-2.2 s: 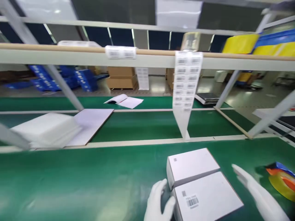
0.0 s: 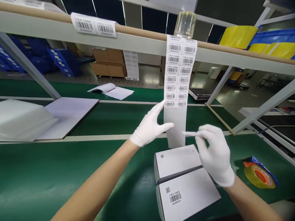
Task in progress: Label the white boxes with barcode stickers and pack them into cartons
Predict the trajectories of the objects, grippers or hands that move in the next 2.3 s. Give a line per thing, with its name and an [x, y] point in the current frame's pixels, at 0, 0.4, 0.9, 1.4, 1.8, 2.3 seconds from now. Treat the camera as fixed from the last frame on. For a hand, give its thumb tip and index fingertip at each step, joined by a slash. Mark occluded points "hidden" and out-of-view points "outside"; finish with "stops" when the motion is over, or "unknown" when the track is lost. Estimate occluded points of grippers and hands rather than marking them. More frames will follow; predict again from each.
long strip of barcode stickers: [178, 92] [168, 97] stops
barcode sticker: [190, 133] [181, 159] [169, 163] stops
left hand: [172, 124]/[167, 101] [169, 173]/[165, 152] stops
right hand: [200, 135]/[196, 135] [185, 155]/[188, 161] [176, 159]/[176, 163] stops

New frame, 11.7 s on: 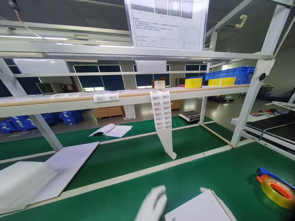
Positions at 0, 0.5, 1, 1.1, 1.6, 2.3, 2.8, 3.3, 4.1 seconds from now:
white box: [198, 211] [191, 202] [191, 202] [191, 202] [191, 202] [191, 202] [191, 202] [191, 202] [178, 195]
long strip of barcode stickers: [163, 122] [164, 122] [161, 133] [161, 132] [165, 128] [166, 129] [167, 127] [163, 130] [163, 130]
clear tape roll: [159, 85] [159, 85] [164, 79] [165, 77] [160, 84] stops
barcode sticker: hidden hidden hidden hidden hidden [164, 130] [167, 131] [205, 209] outside
left hand: [162, 181]/[162, 174] [160, 109]/[163, 110] [160, 114]/[164, 117] [159, 113]/[163, 116] [160, 116]/[163, 114] [169, 132]/[168, 125] [170, 136]/[171, 125] outside/[167, 190] outside/[172, 208]
right hand: [210, 192]/[204, 184] [195, 121]/[198, 110] [158, 74]/[160, 77] [161, 72]/[162, 74] [161, 84]/[165, 76] [174, 129]/[170, 127] [172, 130]/[167, 131] [203, 196]/[206, 206] [191, 216]/outside

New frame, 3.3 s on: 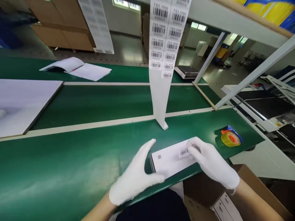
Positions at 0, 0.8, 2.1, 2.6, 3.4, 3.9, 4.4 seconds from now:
white box: [175, 160] [176, 157] [174, 158] [172, 163] [165, 188] stops
white box: hidden hidden [70, 151] [49, 159] [164, 154] stops
long strip of barcode stickers: [163, 61] [163, 61] [163, 61] [163, 61] [163, 61] [164, 68] [161, 70]
barcode sticker: [184, 152] [164, 158] [151, 192] stops
barcode sticker: [167, 74] [167, 74] [167, 74] [167, 74] [167, 74] [175, 76] [184, 105]
left hand: [161, 173]/[153, 139] [163, 185]/[155, 150] [162, 182]/[156, 150] [22, 142]/[15, 139] [147, 114]/[145, 114] [171, 77]/[168, 66] [156, 102]/[151, 81]
right hand: [189, 147]/[190, 153] [173, 156]/[175, 161] [178, 167]/[183, 145] [185, 151]/[185, 137] [175, 83]/[176, 77] [182, 78]/[177, 73] [192, 111]/[187, 108]

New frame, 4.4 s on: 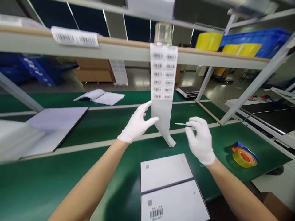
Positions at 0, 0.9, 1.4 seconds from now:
white box: [166, 172] [158, 172] [157, 170]
barcode sticker: [182, 124] [151, 178] [151, 178]
left hand: [158, 122]/[154, 106] [149, 197]/[150, 167] [148, 200]/[150, 166]
right hand: [189, 128]/[185, 127] [161, 172]/[162, 178] [160, 174]/[160, 180]

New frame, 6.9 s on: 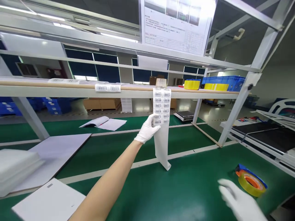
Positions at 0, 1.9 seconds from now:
long strip of barcode stickers: [162, 125] [161, 111]
barcode sticker: [158, 122] [188, 179]
right hand: [212, 182]/[210, 180] [193, 177]/[193, 182]

